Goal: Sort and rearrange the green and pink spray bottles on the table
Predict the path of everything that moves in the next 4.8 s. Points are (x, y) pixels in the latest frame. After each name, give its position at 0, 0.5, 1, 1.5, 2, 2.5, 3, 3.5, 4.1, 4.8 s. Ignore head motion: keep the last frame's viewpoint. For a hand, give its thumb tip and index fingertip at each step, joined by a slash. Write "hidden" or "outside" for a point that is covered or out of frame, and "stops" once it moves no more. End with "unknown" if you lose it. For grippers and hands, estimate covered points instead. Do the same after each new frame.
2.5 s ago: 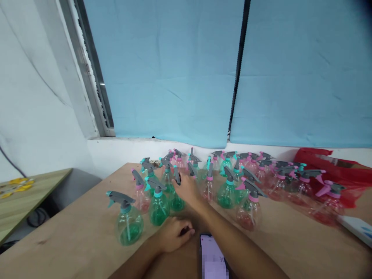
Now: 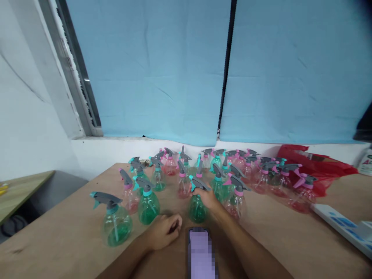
green spray bottle: (198, 205) (197, 205) (177, 192) (161, 197) stops
pink spray bottle: (183, 183) (183, 183) (183, 183) (183, 183) (179, 182) (181, 190) (191, 202) (196, 204) stops
right hand: (194, 191)/(187, 185) (194, 191)/(188, 188) (174, 177)/(170, 171) (155, 182)/(156, 180) (175, 166)/(175, 157) (177, 175)/(177, 169) (185, 189)/(181, 186) (192, 191)/(187, 190) (195, 191)/(191, 191) (194, 193)/(190, 191)

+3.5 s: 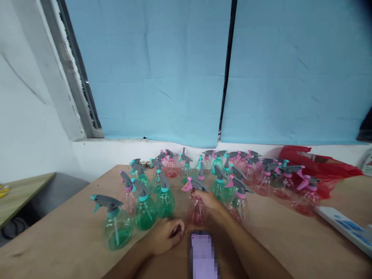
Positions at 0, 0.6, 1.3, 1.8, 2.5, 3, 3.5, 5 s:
pink spray bottle: (198, 207) (201, 206) (200, 208) (197, 206) (181, 190) stops
pink spray bottle: (201, 177) (201, 177) (201, 177) (201, 177) (201, 177) (198, 186) (199, 202) (198, 207)
right hand: (194, 194)/(189, 192) (196, 194)/(193, 193) (195, 195)/(192, 194) (193, 192)/(189, 190) (183, 174)/(187, 164) (196, 176)/(198, 165) (196, 189)/(189, 185) (195, 194)/(187, 189)

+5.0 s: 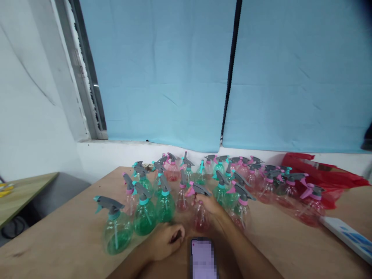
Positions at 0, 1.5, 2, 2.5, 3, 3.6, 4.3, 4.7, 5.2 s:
pink spray bottle: (201, 212) (202, 197) (200, 194) (202, 184) stops
green spray bottle: (221, 193) (221, 193) (221, 193) (221, 193) (219, 191) (216, 185) (192, 211) (193, 213) (197, 214)
right hand: (197, 198)/(189, 193) (200, 188)/(203, 176) (198, 188)/(203, 176) (220, 174)/(223, 165) (223, 176)/(224, 177) (229, 166)/(230, 163) (187, 195)/(190, 186) (189, 198)/(186, 194) (194, 202)/(189, 198)

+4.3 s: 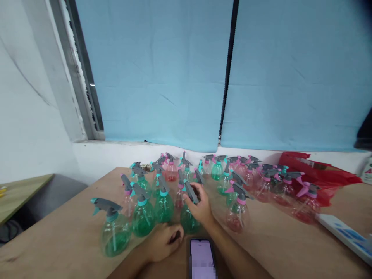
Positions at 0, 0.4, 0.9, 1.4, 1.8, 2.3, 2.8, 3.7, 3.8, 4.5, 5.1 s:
green spray bottle: (191, 212) (192, 214) (195, 215) (196, 215) (196, 215) (195, 215) (194, 215) (231, 165) (224, 164) (213, 191) (214, 192)
right hand: (186, 196)/(189, 187) (188, 198)/(184, 195) (192, 202)/(188, 199) (192, 202)/(187, 200) (191, 202)/(186, 200) (191, 202)/(186, 201) (189, 201)/(183, 198) (241, 157)/(241, 153) (233, 160)/(233, 157) (213, 178)/(214, 173) (214, 177)/(216, 170)

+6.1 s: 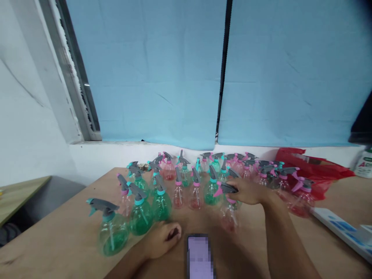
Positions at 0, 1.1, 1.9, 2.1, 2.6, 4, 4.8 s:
pink spray bottle: (230, 210) (196, 213) (197, 212) (197, 212) (195, 213) (230, 209) (228, 205)
right hand: (229, 193)/(234, 194) (190, 200)/(184, 196) (192, 201)/(188, 199) (191, 201)/(188, 198) (190, 201)/(187, 199) (211, 175)/(215, 183) (226, 185)/(232, 189)

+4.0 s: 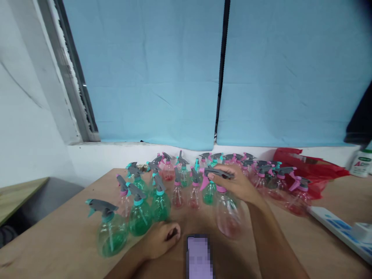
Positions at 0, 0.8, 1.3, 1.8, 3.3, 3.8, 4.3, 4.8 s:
green spray bottle: (231, 193) (231, 193) (231, 193) hidden (193, 213) stops
right hand: (209, 175)/(213, 183) (225, 185)/(230, 189) (236, 167)/(234, 164) unknown

